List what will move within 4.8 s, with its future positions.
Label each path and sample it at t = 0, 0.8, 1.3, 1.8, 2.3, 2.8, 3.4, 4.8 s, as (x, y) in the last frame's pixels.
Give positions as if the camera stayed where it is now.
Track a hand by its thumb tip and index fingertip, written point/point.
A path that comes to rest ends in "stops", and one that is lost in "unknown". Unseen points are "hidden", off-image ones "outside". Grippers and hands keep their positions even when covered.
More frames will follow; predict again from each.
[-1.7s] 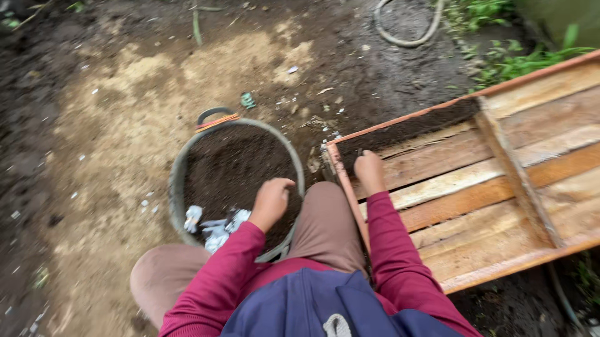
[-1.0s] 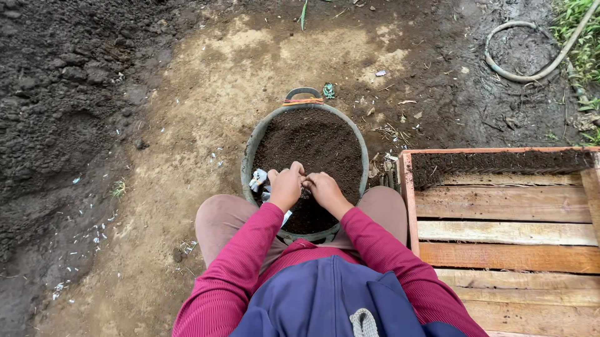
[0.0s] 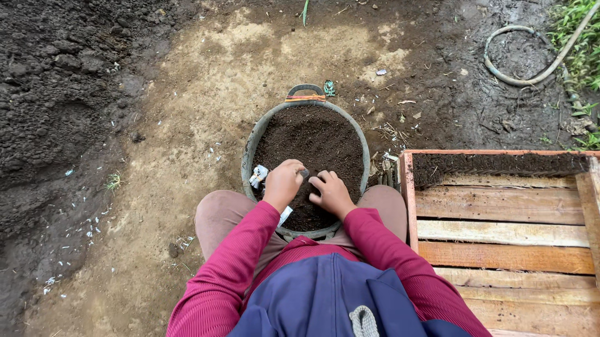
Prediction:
small clear plastic seedling bag: (303, 173) (311, 176) (309, 187) (463, 173) hidden hidden hidden hidden
small clear plastic seedling bag: hidden hidden hidden hidden hidden (286, 187) (311, 182) (312, 170)
left hand: (298, 174)/(304, 172) (315, 189)/(309, 185) (303, 192)/(301, 178) (411, 194)/(419, 184) (305, 172)/(316, 170) (281, 180)/(282, 178) (311, 174)/(308, 172) (312, 180)/(313, 177)
right hand: (311, 195)/(310, 180) (310, 148)/(305, 160) (307, 194)/(306, 181) (452, 179)/(457, 173) (450, 171)/(449, 173) (306, 185)/(302, 169) (314, 176)/(312, 172) (314, 141)/(314, 145)

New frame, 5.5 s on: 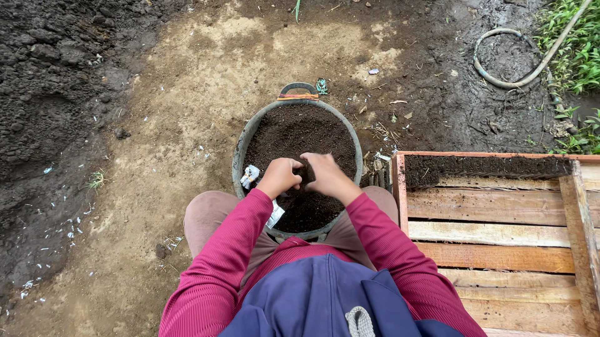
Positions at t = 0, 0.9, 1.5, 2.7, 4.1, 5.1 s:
small clear plastic seedling bag: (302, 174) (324, 178) (453, 176) hidden hidden hidden
left hand: (297, 179)/(300, 169) (322, 185)/(322, 171) (403, 202)/(413, 189) (304, 183)/(302, 183) (310, 193)/(308, 192) (303, 192)/(303, 182)
right hand: (310, 182)/(302, 159) (323, 187)/(320, 170) (456, 177)/(460, 174) (308, 186)/(307, 179) (312, 153)/(313, 160) (314, 194)/(312, 180)

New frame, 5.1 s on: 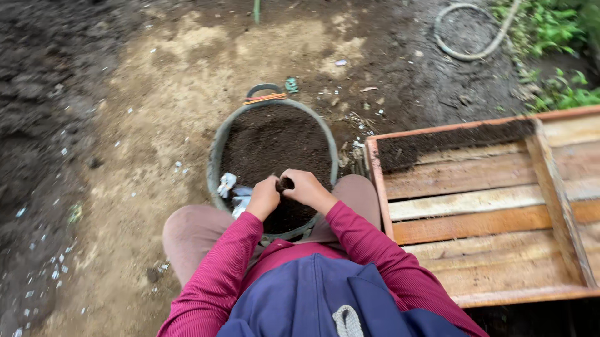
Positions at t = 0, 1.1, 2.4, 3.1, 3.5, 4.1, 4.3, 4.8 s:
small clear plastic seedling bag: hidden hidden (271, 184) (276, 177) (280, 172) (278, 177) (281, 183) (370, 156)
left hand: (276, 192)/(276, 182) (240, 195)/(247, 185) (267, 190)/(264, 183) (266, 176)/(269, 172) (281, 183)/(279, 182) (277, 185)/(278, 173) (277, 187)/(276, 176) (333, 177)/(336, 171)
right hand: (284, 192)/(282, 178) (422, 152)/(423, 156) (282, 182)/(279, 178) (282, 186)/(282, 174) (279, 136)/(279, 148) (284, 180)/(276, 162) (280, 191)/(277, 175) (370, 160)/(370, 150)

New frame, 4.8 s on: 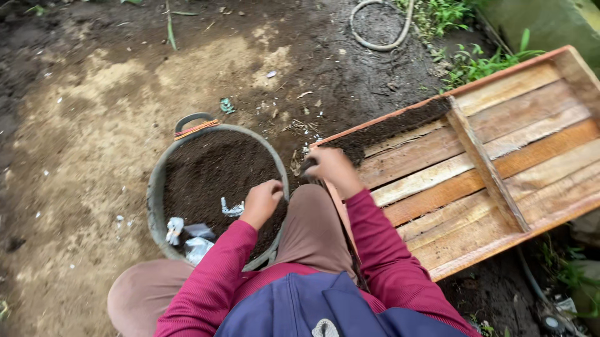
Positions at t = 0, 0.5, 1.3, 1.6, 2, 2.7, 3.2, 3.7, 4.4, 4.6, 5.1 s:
small clear plastic seedling bag: hidden hidden (227, 209) (224, 218) (211, 218) (219, 210) (233, 212) (232, 215) (221, 222) stops
left hand: (280, 194)/(281, 187) (273, 187)/(279, 181) (215, 202)/(212, 196) (219, 209)/(217, 209) (206, 213)/(205, 219) (208, 214)/(211, 208) (235, 221)/(231, 220) (230, 225)/(234, 222) (236, 226)/(234, 216) (238, 227)/(235, 217) (232, 225)/(225, 211)
right hand: (309, 170)/(307, 161) (365, 146)/(365, 148) (223, 199)/(226, 197) (228, 216)/(225, 210) (218, 223)/(216, 218) (222, 206)/(225, 200) (220, 175)/(221, 191) (228, 205)/(222, 202) (223, 227)/(219, 215) (224, 233)/(218, 220) (227, 206)/(229, 198)

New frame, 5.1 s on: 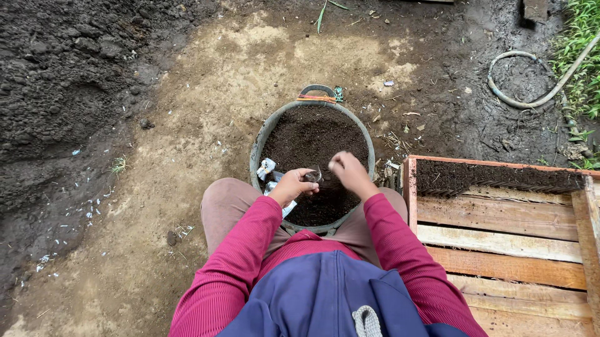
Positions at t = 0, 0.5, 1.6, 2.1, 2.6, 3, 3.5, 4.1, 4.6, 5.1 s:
small clear plastic seedling bag: (312, 177) (318, 185) (344, 173) (484, 188) hidden hidden hidden hidden hidden hidden
small clear plastic seedling bag: hidden hidden hidden hidden hidden (294, 179) (312, 188) (313, 182) (319, 170) (320, 173)
left hand: (319, 186)/(318, 173) (323, 192)/(323, 180) (346, 183)/(343, 174) (445, 204)/(456, 192) (288, 168)/(295, 164) (287, 170)/(284, 174) (310, 179)/(309, 178) (310, 174)/(310, 172) (313, 169)/(314, 171) (318, 173)/(321, 170)
right hand: (326, 167)/(329, 162) (331, 139)/(333, 144) (350, 178)/(350, 169) (484, 185)/(488, 186) (467, 178)/(470, 172) (320, 178)/(318, 163) (314, 179)/(314, 179) (315, 176)/(315, 171) (318, 179)/(320, 176) (328, 182)/(333, 176)

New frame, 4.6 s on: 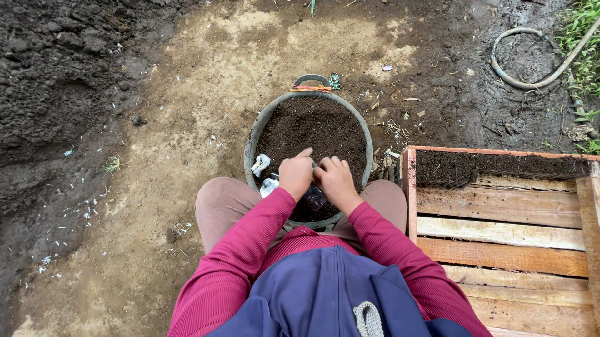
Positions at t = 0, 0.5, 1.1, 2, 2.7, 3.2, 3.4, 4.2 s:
small clear plastic seedling bag: (316, 167) (317, 169) (328, 169) (356, 174) hidden hidden hidden hidden
printed silvery plastic bag: (314, 198) (314, 198) (314, 198) (314, 198) (314, 198) (318, 183) (309, 183) (311, 179)
left hand: (310, 165)/(311, 167) (315, 169)/(318, 166) (326, 178)/(320, 176) (349, 183)/(347, 178) (359, 159)/(367, 158) (305, 172)/(303, 167) (301, 174)/(298, 169) (309, 170)/(307, 165)
right hand: (315, 176)/(317, 172) (326, 177)/(331, 170) (342, 131)/(328, 149) (359, 178)/(356, 167) (487, 181)/(485, 178) (325, 172)/(325, 158) (305, 174)/(306, 170) (313, 174)/(314, 171)

